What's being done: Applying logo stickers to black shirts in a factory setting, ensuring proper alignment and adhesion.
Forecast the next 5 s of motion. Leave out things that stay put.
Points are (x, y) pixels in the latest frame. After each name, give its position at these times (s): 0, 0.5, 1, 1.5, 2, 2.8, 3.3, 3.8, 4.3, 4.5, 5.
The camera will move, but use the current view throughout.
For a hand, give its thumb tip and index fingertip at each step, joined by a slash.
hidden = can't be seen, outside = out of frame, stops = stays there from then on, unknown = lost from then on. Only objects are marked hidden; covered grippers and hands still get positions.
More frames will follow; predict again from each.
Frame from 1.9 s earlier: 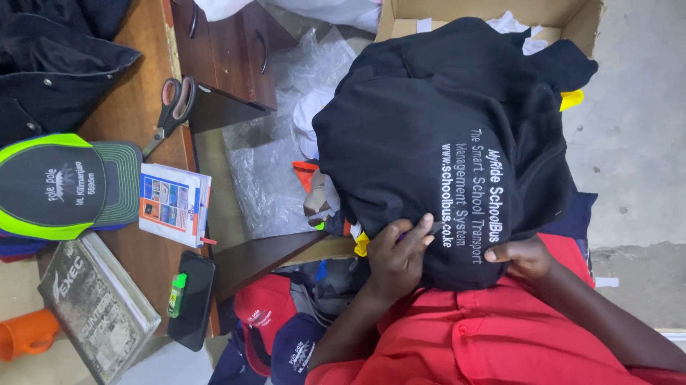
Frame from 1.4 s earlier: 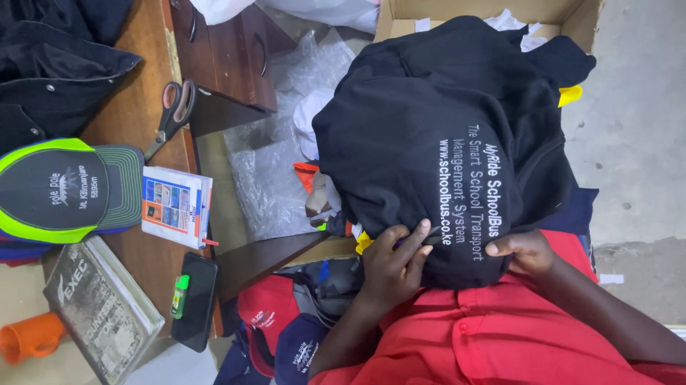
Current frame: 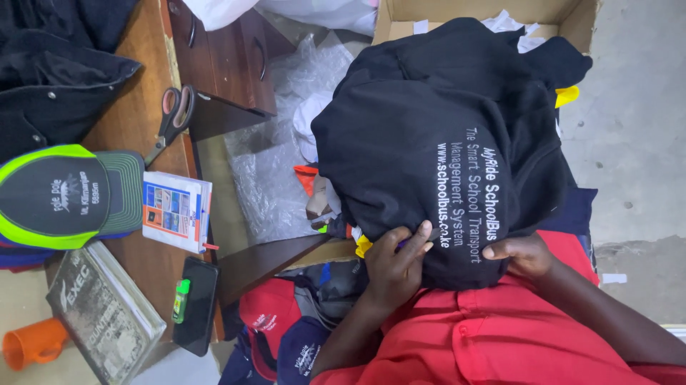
left hand: (427, 243)/(428, 225) (424, 252)/(425, 231) (421, 252)/(425, 230) (422, 251)/(428, 230) (426, 247)/(435, 232) (420, 255)/(425, 236) (426, 256)/(428, 234) stops
right hand: (479, 252)/(465, 227) (480, 246)/(464, 224) (480, 247)/(463, 222) (481, 249)/(465, 227) (484, 252)/(468, 227) (485, 238)/(465, 221) stops

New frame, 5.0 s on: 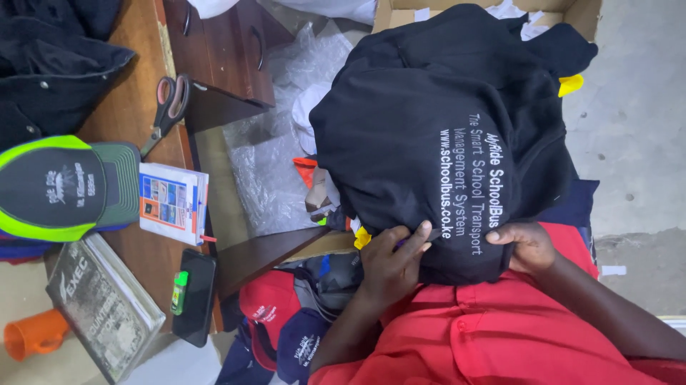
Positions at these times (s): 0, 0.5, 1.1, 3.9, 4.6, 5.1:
black shirt with white SchoolBus text: (436, 156) (433, 148) (432, 150) (430, 166) (439, 139) (270, 264)
purple thread snips: (405, 242) (423, 244) (443, 247) hidden hidden hidden
green lighter: (179, 292) (179, 292) (179, 292) (161, 277) (168, 283) (168, 283)
left hand: (427, 245)/(432, 228) (450, 278)/(462, 247) (433, 239)/(477, 225) (189, 269)/(170, 261) (415, 210)/(369, 170) (271, 95)/(230, 79)
right hand: (490, 234)/(468, 211) (477, 252)/(455, 233) (501, 181)/(491, 196) (573, 142)/(511, 127) (564, 62)/(501, 39) (489, 159)/(467, 152)

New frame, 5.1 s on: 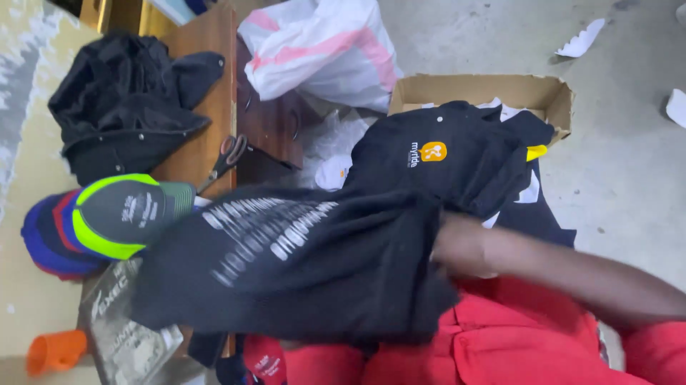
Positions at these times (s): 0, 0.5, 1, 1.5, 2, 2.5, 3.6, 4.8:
black shirt with orange myride logo: (439, 160) (439, 204) (428, 195) (428, 196) (425, 191) stops
purple thread snips: hidden hidden hidden (376, 188) (409, 228) (397, 225) (399, 219) (407, 220)
left hand: (308, 154)/(282, 141) (379, 176)/(375, 167) (395, 222)/(389, 199) (370, 204)/(381, 188) (419, 226)/(410, 200) (412, 230)/(411, 212) (413, 223)/(412, 208) (418, 220)/(416, 203)
right hand: (456, 193)/(445, 192) (495, 210)/(494, 216) (470, 182)/(457, 195) (473, 244)/(451, 222) (466, 238)/(449, 224) (471, 241)/(452, 226) (468, 241)/(448, 226) (458, 235)/(445, 218)

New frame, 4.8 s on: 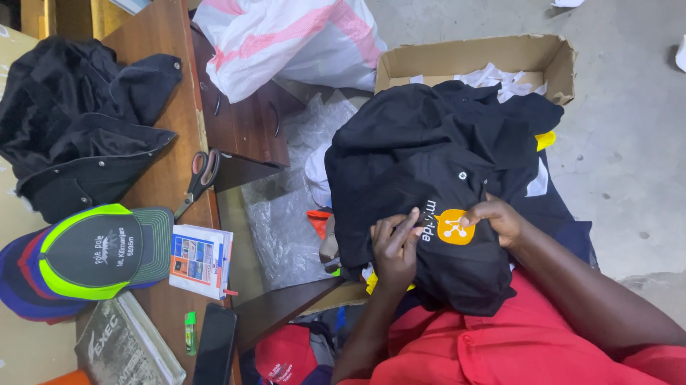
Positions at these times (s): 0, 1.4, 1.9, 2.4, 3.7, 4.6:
purple thread snips: (409, 228) (411, 239) (413, 239) (418, 237) (414, 239) (450, 255)
left hand: (422, 227)/(418, 208) (429, 242)/(421, 224) (429, 242)/(423, 223) (434, 240)/(430, 222) (427, 235)/(422, 218) (458, 257)/(449, 239)
right hand: (465, 231)/(449, 212) (466, 211)/(456, 200) (465, 212)/(454, 201) (463, 213)/(452, 202) stops

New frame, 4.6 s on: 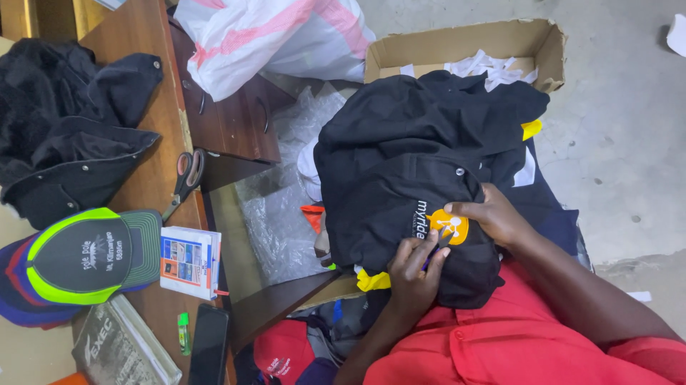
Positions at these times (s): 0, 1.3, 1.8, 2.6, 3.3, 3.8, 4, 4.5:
purple thread snips: (435, 248) (428, 246) (434, 245) (433, 241) (415, 224) stops
left hand: (443, 249)/(434, 232) (435, 249)/(427, 234) (441, 249)/(434, 234) (435, 243)/(434, 233) (423, 236)/(427, 222) stops
right hand: (445, 208)/(442, 201) (443, 207)/(440, 202) (444, 205)/(439, 197) (446, 210)/(439, 195) (453, 198)/(450, 189) stops

